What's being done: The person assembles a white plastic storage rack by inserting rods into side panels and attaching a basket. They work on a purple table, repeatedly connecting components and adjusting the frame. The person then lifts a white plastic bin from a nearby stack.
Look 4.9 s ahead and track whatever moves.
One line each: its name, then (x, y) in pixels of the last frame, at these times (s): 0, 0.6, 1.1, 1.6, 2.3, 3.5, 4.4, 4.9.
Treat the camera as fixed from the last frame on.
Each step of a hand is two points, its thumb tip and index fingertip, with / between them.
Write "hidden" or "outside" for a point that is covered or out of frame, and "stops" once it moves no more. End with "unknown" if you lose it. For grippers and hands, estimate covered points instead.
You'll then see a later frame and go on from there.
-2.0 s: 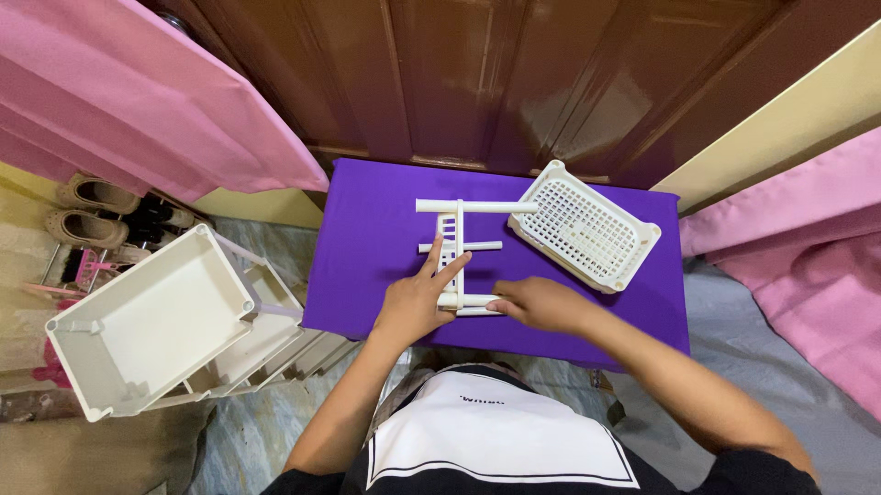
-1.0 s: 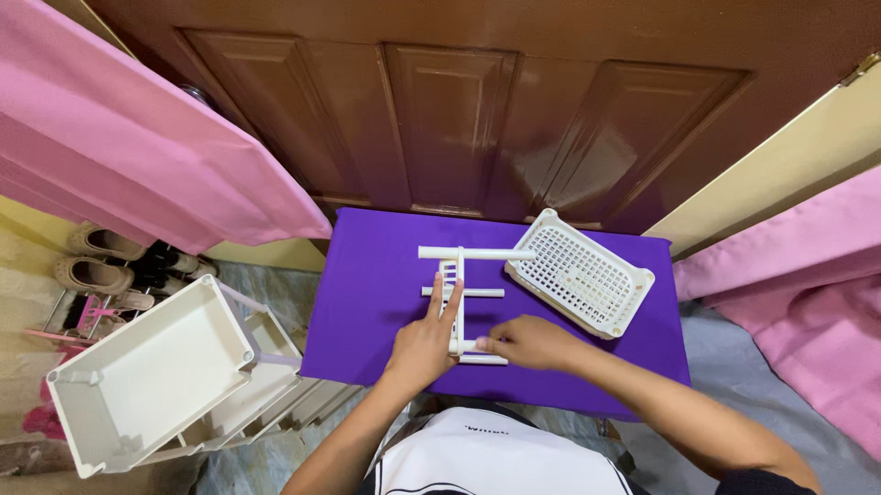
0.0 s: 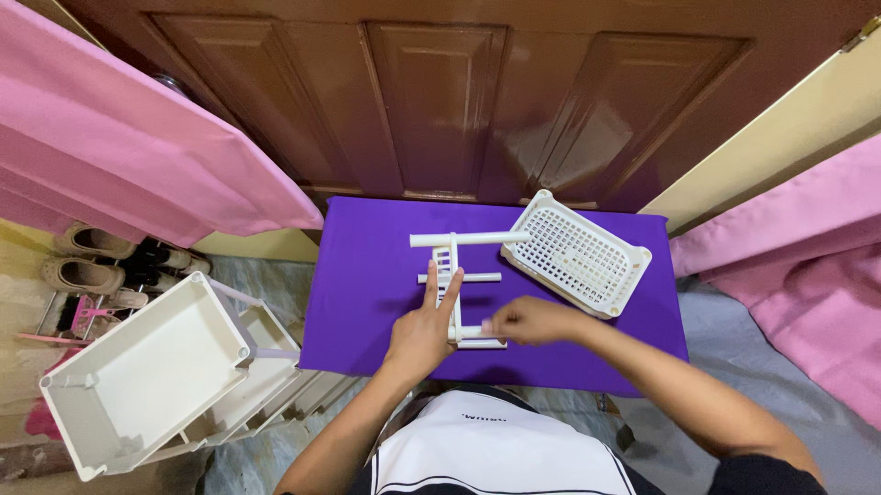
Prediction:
white plastic rod: (493, 331) (492, 331) (490, 331) (492, 330) (527, 310) (576, 271) hidden hidden
left hand: (447, 349)/(457, 270) (446, 350)/(457, 269) (444, 349)/(455, 268) (444, 349)/(455, 270) (442, 352)/(444, 273) (446, 349)/(446, 270) (469, 362)/(443, 270) (441, 254)/(420, 222)
right hand: (481, 330)/(507, 345) (485, 342)/(507, 333) (480, 330)/(507, 356) (485, 345)/(509, 332) (523, 323)/(546, 316) (573, 280)/(581, 271) (511, 234)/(506, 229) (499, 232)/(500, 233)

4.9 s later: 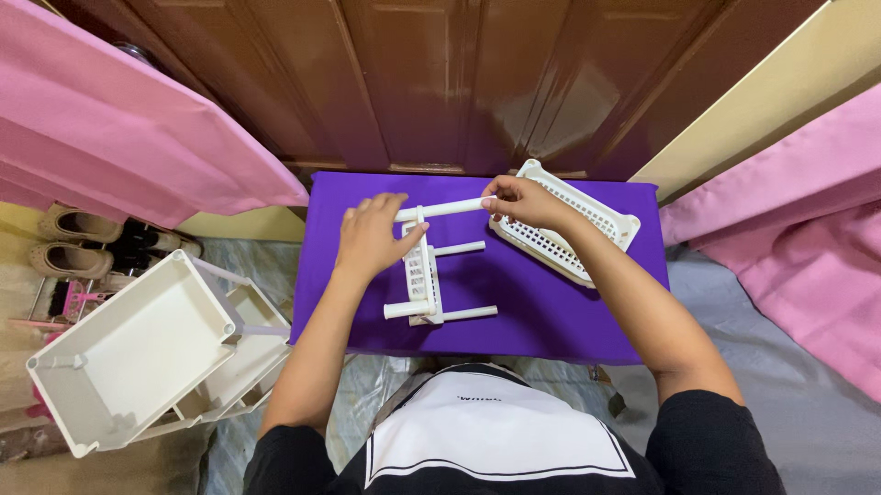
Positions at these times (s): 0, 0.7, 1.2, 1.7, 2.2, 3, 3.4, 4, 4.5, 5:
white perforated tray with short feet: (420, 268) (428, 285) (429, 288) (432, 289) (433, 291) (434, 290) (437, 290) (435, 291) (437, 293) (443, 289)
white plastic rod: (458, 206) (470, 232) (470, 233) (475, 233) (473, 234) (476, 233) (486, 235) (484, 236) (488, 241) (492, 238)
left hand: (425, 227)/(402, 194) (447, 261)/(427, 229) (445, 262)/(430, 235) (448, 262)/(434, 234) (448, 264)/(435, 231) (449, 264)/(438, 234) (454, 265)/(439, 242) (452, 264)/(439, 231) (456, 265)/(447, 236) (459, 264)/(448, 236)
right hand: (484, 202)/(486, 204) (459, 218)/(479, 253) (464, 246)/(485, 233) (460, 228)/(483, 261) (465, 250)/(488, 234) (470, 249)/(491, 235) (473, 223)/(491, 259) (469, 229)/(491, 252) (478, 249)/(489, 250) (479, 227)/(493, 245)

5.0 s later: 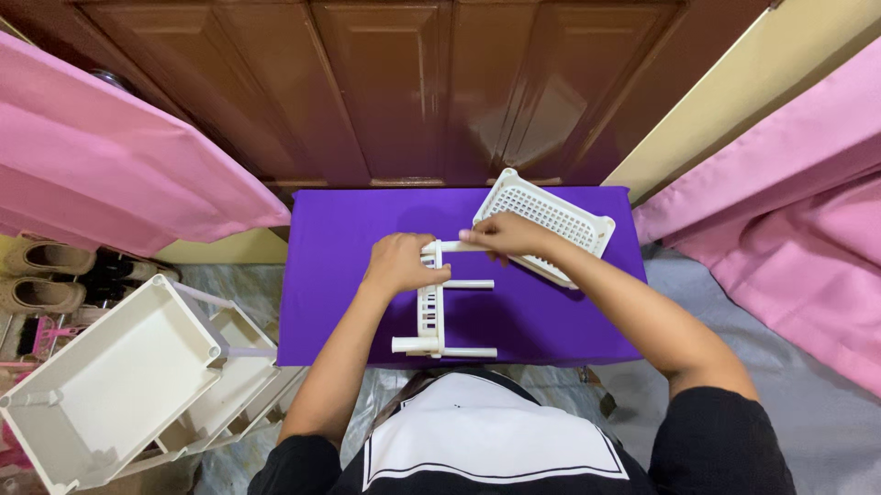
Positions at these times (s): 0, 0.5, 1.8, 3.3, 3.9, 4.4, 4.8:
white perforated tray with short feet: (431, 300) (432, 300) (430, 294) (421, 289) (423, 287) (427, 285) (441, 254)
white plastic rod: (476, 246) (478, 248) (551, 239) (549, 231) stops
white plastic rod: (469, 283) (469, 283) (469, 283) (508, 249) (504, 253) (498, 253) (492, 260)
left hand: (446, 273)/(433, 247) (447, 273)/(433, 243) (440, 266)/(427, 237) (376, 349)/(376, 277) (386, 311)/(379, 285) (432, 221)/(437, 211) (421, 265)/(422, 252)
right hand: (463, 236)/(478, 253) (464, 254)/(484, 256) (540, 250)/(550, 245) (507, 244)/(507, 259) (505, 251)/(497, 267) (496, 255)/(491, 266) (492, 273)/(485, 261)

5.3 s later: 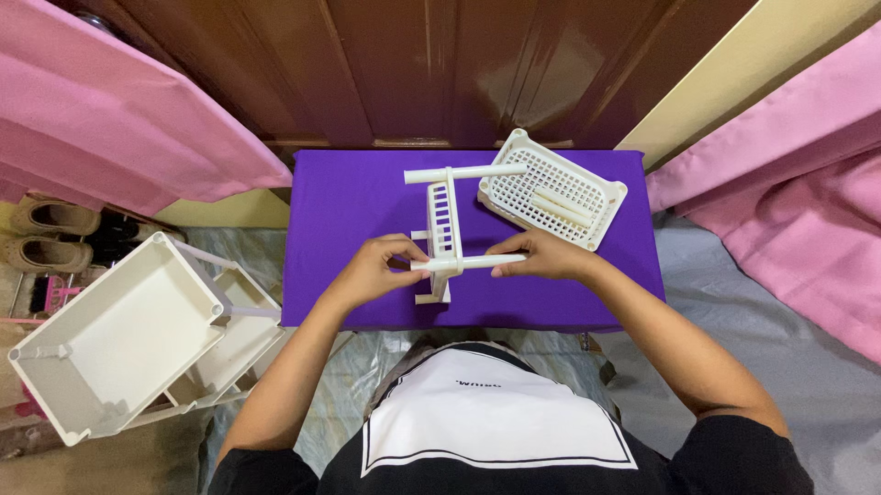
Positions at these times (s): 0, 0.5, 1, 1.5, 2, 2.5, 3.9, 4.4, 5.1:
white plastic rod: (493, 260) (491, 278) (491, 282) (489, 284) stops
left hand: (425, 274)/(428, 260) (460, 302)/(446, 224) (449, 305)/(431, 226) (447, 308)/(433, 228) stops
right hand: (494, 276)/(488, 258) (484, 274)/(498, 298) (486, 288)/(497, 287) (482, 286)/(503, 292) (470, 290)/(487, 292) (471, 276)/(496, 302) (479, 278)/(491, 311) (484, 295)/(500, 289) (478, 296)/(500, 301)

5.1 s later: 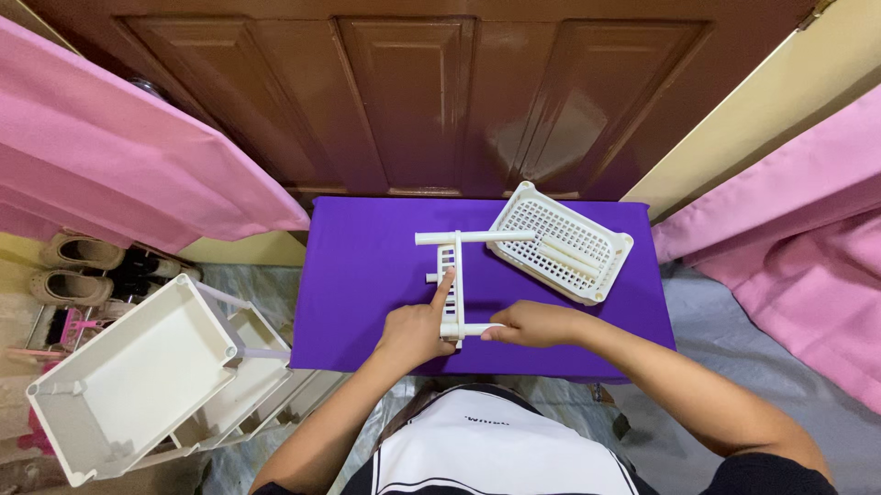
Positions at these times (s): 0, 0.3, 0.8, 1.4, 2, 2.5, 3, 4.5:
white plastic rod: (496, 330) (496, 330) (495, 331) (493, 336) (492, 337) (493, 332) (491, 331) (519, 305)
right hand: (485, 337)/(506, 342) (486, 340)/(507, 340) (479, 333)/(511, 349) (477, 338)/(502, 352) (480, 342)/(502, 354) (484, 345)/(499, 333) (480, 345)/(494, 330) (518, 315)/(529, 299)

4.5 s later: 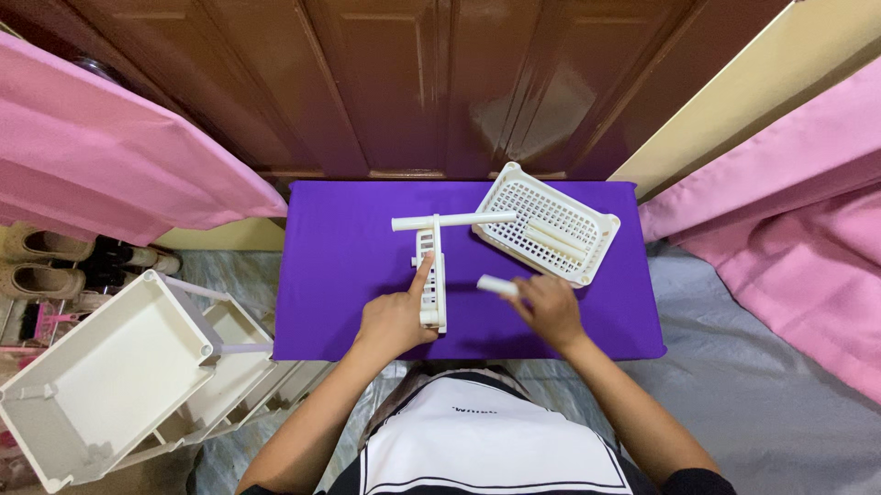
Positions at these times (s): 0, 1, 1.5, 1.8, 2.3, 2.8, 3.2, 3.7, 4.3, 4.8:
white plastic rod: (507, 289) (547, 253) hidden hidden hidden hidden hidden (549, 256) stops
white plastic rod: (478, 219) (478, 219) (483, 224) (480, 223) (483, 229) (487, 251) (499, 281) (491, 296) (491, 293) (495, 299)
left hand: (432, 339)/(426, 252) (440, 339)/(430, 254) (458, 294)/(428, 252) (453, 241)/(427, 198) (454, 253)/(448, 214) (452, 276)/(440, 241) (462, 303)/(446, 269) (463, 324)/(445, 285) stops
right hand: (506, 299)/(516, 283) (547, 256)/(555, 250) (523, 196)/(505, 208) (482, 216)/(486, 228) (486, 222)/(490, 240) (493, 252)/(498, 260) (492, 260)/(502, 296) (482, 296)/(506, 308) (484, 305)/(511, 293) (485, 288)/(520, 314)

